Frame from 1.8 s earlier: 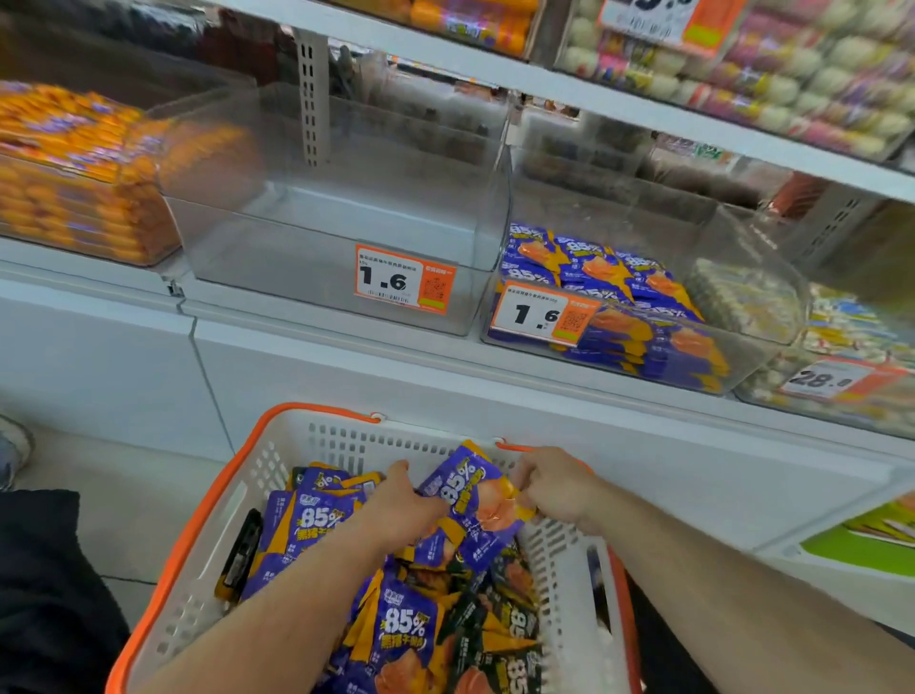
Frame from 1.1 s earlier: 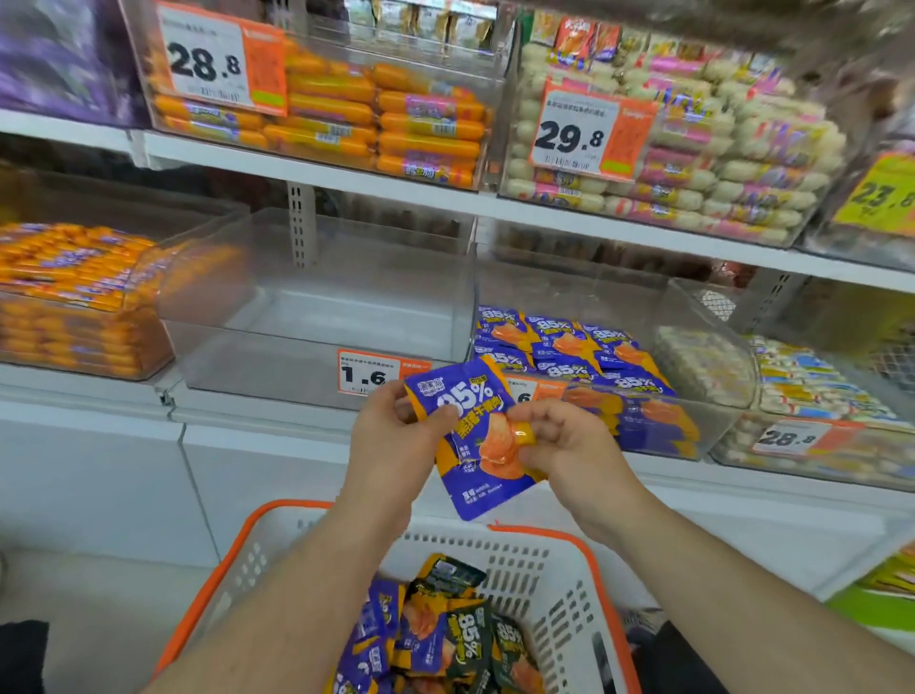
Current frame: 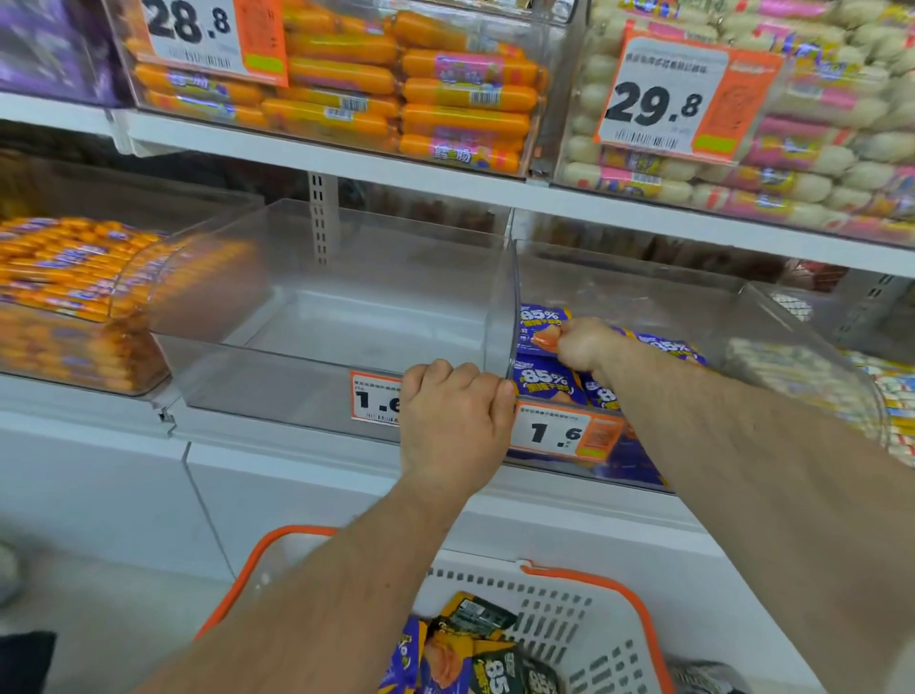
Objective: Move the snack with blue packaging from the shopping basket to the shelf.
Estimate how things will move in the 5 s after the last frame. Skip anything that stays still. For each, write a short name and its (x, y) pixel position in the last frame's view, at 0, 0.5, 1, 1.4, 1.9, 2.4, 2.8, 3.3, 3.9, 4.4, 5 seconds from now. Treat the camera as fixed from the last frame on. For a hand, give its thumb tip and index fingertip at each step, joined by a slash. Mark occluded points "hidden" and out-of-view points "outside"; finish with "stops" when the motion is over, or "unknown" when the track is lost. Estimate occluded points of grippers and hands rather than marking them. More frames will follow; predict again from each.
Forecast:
blue 85% snack packet: outside outside outside outside outside (492, 507) (642, 347) (621, 336) (613, 343) stops
left hand: (495, 374)/(480, 403) (500, 378)/(482, 406) (420, 577)/(427, 536) (385, 658)/(395, 619) (407, 670)/(375, 612) (488, 526)/(489, 505) (572, 364)/(544, 319) (530, 367)/(504, 297) (532, 365)/(501, 300) (445, 565)/(447, 505) (418, 673)/(417, 624)
right hand: (558, 346)/(554, 339) (570, 338)/(578, 341) (474, 594)/(470, 599) outside (457, 677)/(454, 667) (541, 518)/(556, 496) (667, 368)/(677, 330) (638, 343)/(632, 330) (646, 348)/(653, 343) (487, 558)/(472, 551) outside

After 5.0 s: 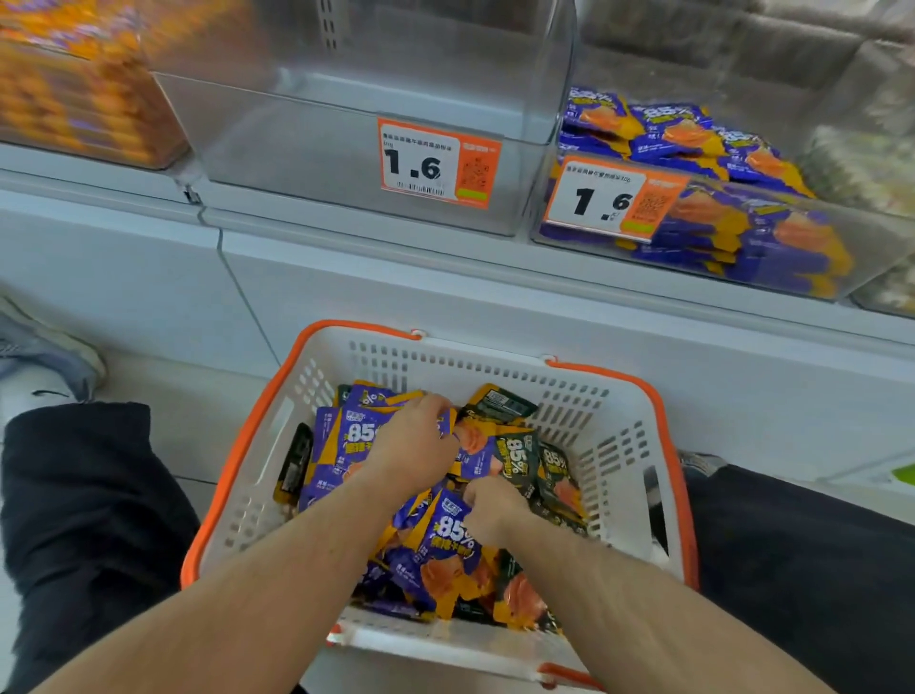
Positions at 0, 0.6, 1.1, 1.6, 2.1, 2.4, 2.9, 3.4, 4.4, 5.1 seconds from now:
blue 85% snack packet: (445, 551) (510, 355) (624, 168) (787, 67) (750, 133) (744, 136) (754, 141) stops
blue 85% snack packet: (475, 448) (475, 448) (475, 448) (475, 448) (475, 448) (475, 448) (475, 448) (472, 447) (488, 400) (593, 196)
left hand: (451, 427)/(450, 396) (478, 358)/(487, 348) (579, 202)/(581, 183) (603, 133)/(574, 159) (603, 130)/(572, 165) (604, 126)/(570, 167) (575, 181)/(568, 154) (427, 390)/(435, 373) (455, 377)/(430, 356) (520, 118)/(501, 72)
right hand: (483, 514)/(472, 514) (541, 308)/(548, 291) (552, 263)/(622, 205) (728, 102)/(815, 83) (711, 143)/(782, 146) (713, 141)/(761, 156) (639, 175)/(643, 174) (476, 440)/(483, 440) (518, 394)/(497, 352) (650, 190)/(641, 138)

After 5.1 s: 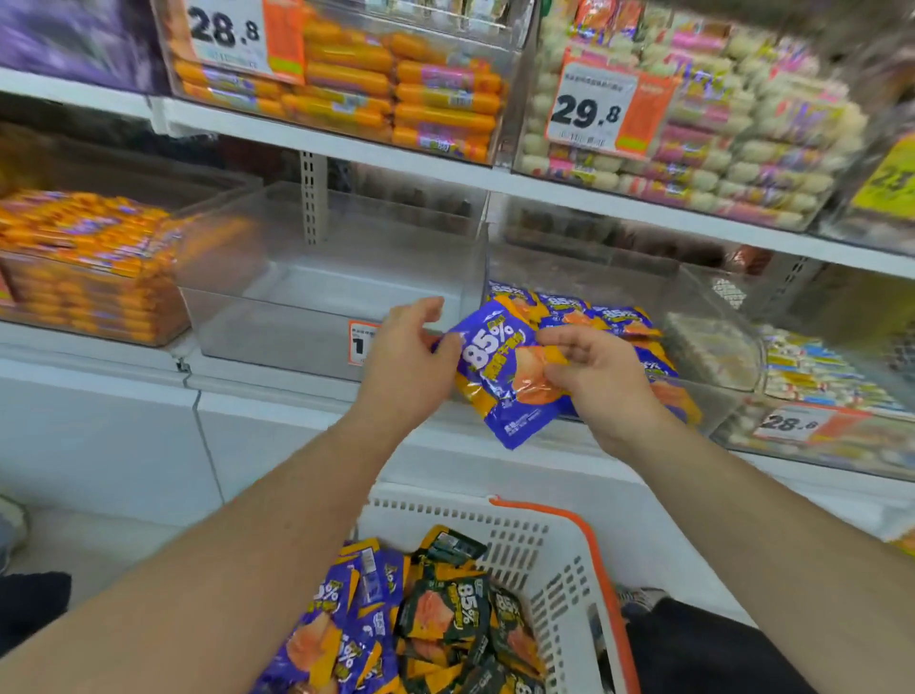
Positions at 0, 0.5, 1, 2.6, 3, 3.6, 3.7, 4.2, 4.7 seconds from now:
blue 85% snack packet: (508, 372) (517, 325) (509, 333) stops
blue 85% snack packet: hidden hidden hidden (322, 627) (370, 574) (462, 474) (487, 450) (592, 318) (572, 341)
left hand: (451, 327)/(437, 297) (444, 403)/(460, 343) (453, 389)/(464, 329) (384, 479)/(400, 446) (373, 464)/(388, 431) (461, 424)/(460, 415) (484, 402)/(477, 394) (470, 383)/(489, 347) (466, 387)/(486, 344)
right hand: (544, 372)/(533, 339) (539, 329)/(544, 325) (522, 343)/(532, 348) (365, 584)/(358, 585) unknown

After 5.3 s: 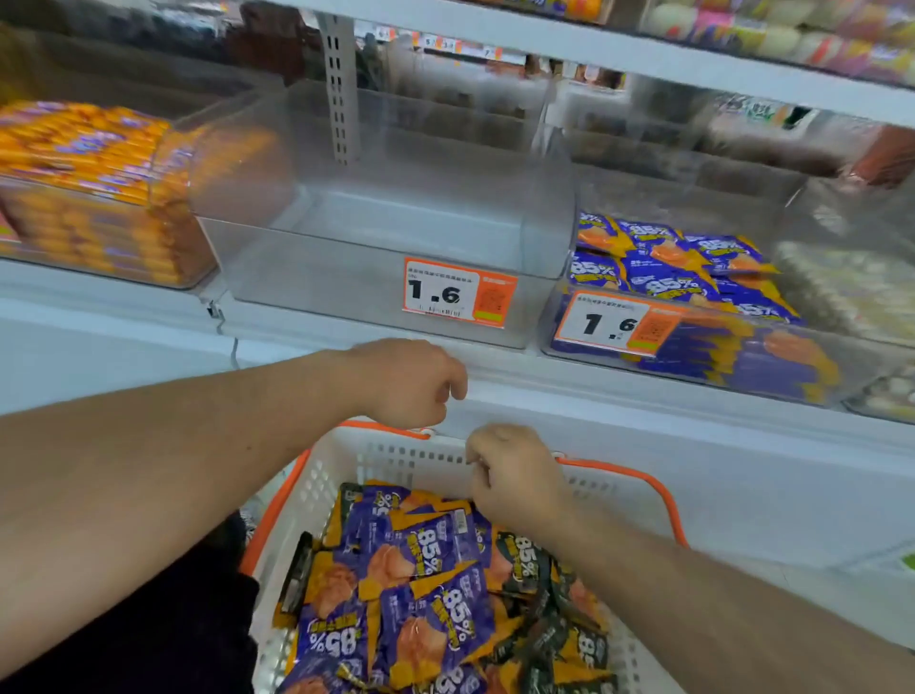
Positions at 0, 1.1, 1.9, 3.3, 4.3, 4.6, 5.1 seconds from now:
blue 85% snack packet: (437, 625) (520, 447) (804, 194) (754, 295) (759, 303) stops
blue 85% snack packet: hidden hidden hidden hidden (418, 547) (435, 534) (524, 448)
left hand: (442, 400)/(463, 393) (518, 421)/(502, 412) (628, 281)/(601, 248) (615, 291)/(572, 268) (438, 459)/(445, 449) (438, 454)/(449, 441) (486, 405)/(476, 385)
right hand: (484, 463)/(477, 462) (531, 371)/(522, 367) (747, 254)/(811, 205) (769, 271)/(772, 302) (433, 560)/(437, 497) (454, 531)/(452, 524) (542, 443)/(545, 429)

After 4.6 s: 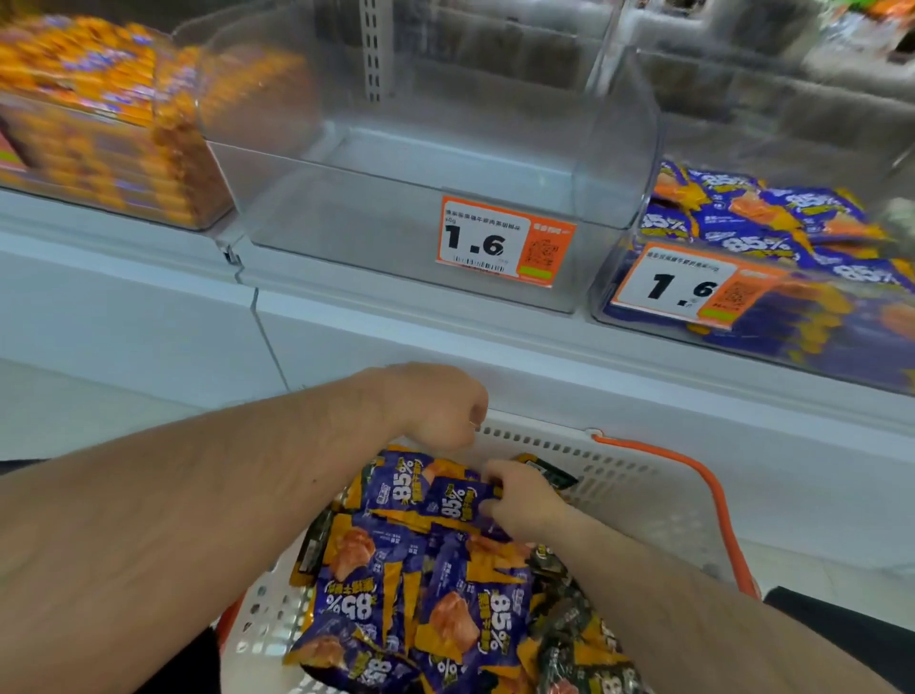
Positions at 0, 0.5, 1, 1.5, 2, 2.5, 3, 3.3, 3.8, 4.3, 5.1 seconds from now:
blue 85% snack packet: (460, 504) (566, 420) (589, 292) (702, 189) (664, 168) (654, 179) (663, 169) stops
blue 85% snack packet: hidden hidden hidden hidden hidden hidden hidden (489, 630) (466, 615) (514, 528) (738, 170)
left hand: (470, 424)/(482, 410) (530, 374)/(518, 351) (599, 325)/(637, 304) (613, 195)/(616, 163) (653, 207)/(651, 130) (659, 205)/(652, 123) (654, 252)/(658, 217) (524, 426)/(526, 418) (506, 446)/(513, 425) (515, 471)/(493, 430) (656, 228)/(676, 207)
right hand: (481, 502)/(479, 495) (593, 421)/(599, 406) (606, 389)/(607, 350) (782, 231)/(798, 172) (688, 173)/(689, 162) (637, 206)/(663, 171) (687, 156)/(695, 152) (607, 359)/(602, 359) (481, 625)/(501, 565) (529, 486)/(518, 493) (693, 282)/(768, 216)

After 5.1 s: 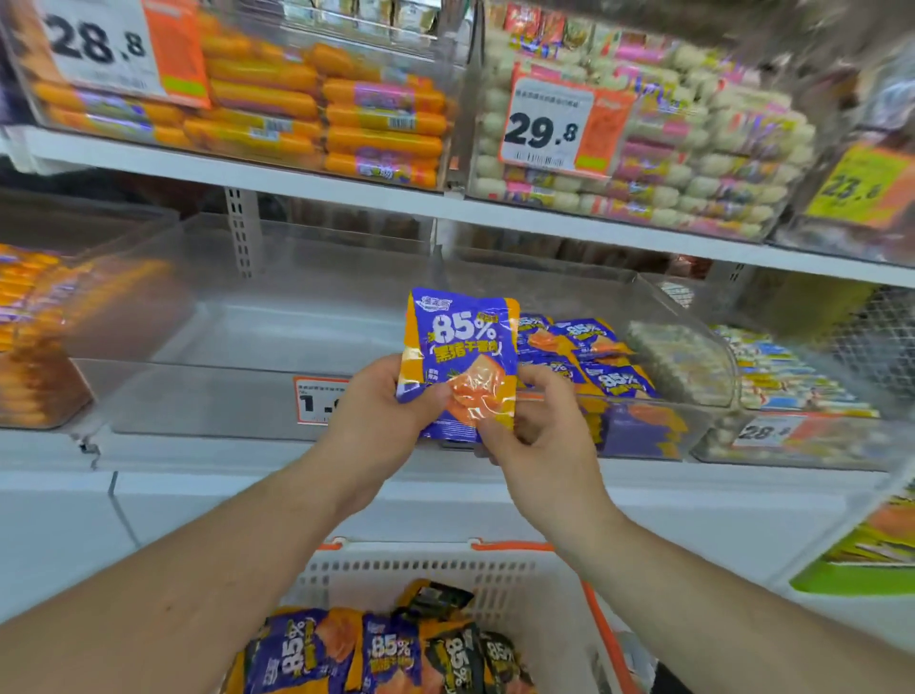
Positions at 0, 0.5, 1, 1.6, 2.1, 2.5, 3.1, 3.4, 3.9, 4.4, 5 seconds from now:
blue 85% snack packet: (460, 363) (542, 302) (529, 322) (527, 328) (535, 330) stops
blue 85% snack packet: outside outside outside outside outside outside (418, 610) (454, 493) (488, 355) (590, 307) (583, 331)
left hand: (446, 387)/(455, 372) (457, 357)/(437, 315) (453, 351)/(452, 300) (455, 377)/(450, 340) (392, 582)/(404, 560) (393, 588)/(397, 578) (411, 580)/(417, 548) (433, 489)/(438, 485) (476, 385)/(484, 362) (491, 364)/(474, 319) (489, 363)/(472, 345)
right hand: (477, 420)/(506, 374) (573, 323)/(575, 297) (538, 329)/(545, 328) (550, 326)/(554, 313) (439, 606)/(436, 613) outside/(417, 682) (441, 581)/(433, 564) (465, 452)/(475, 395) (447, 428)/(503, 367) (558, 331)/(614, 302) (580, 360)/(597, 348)

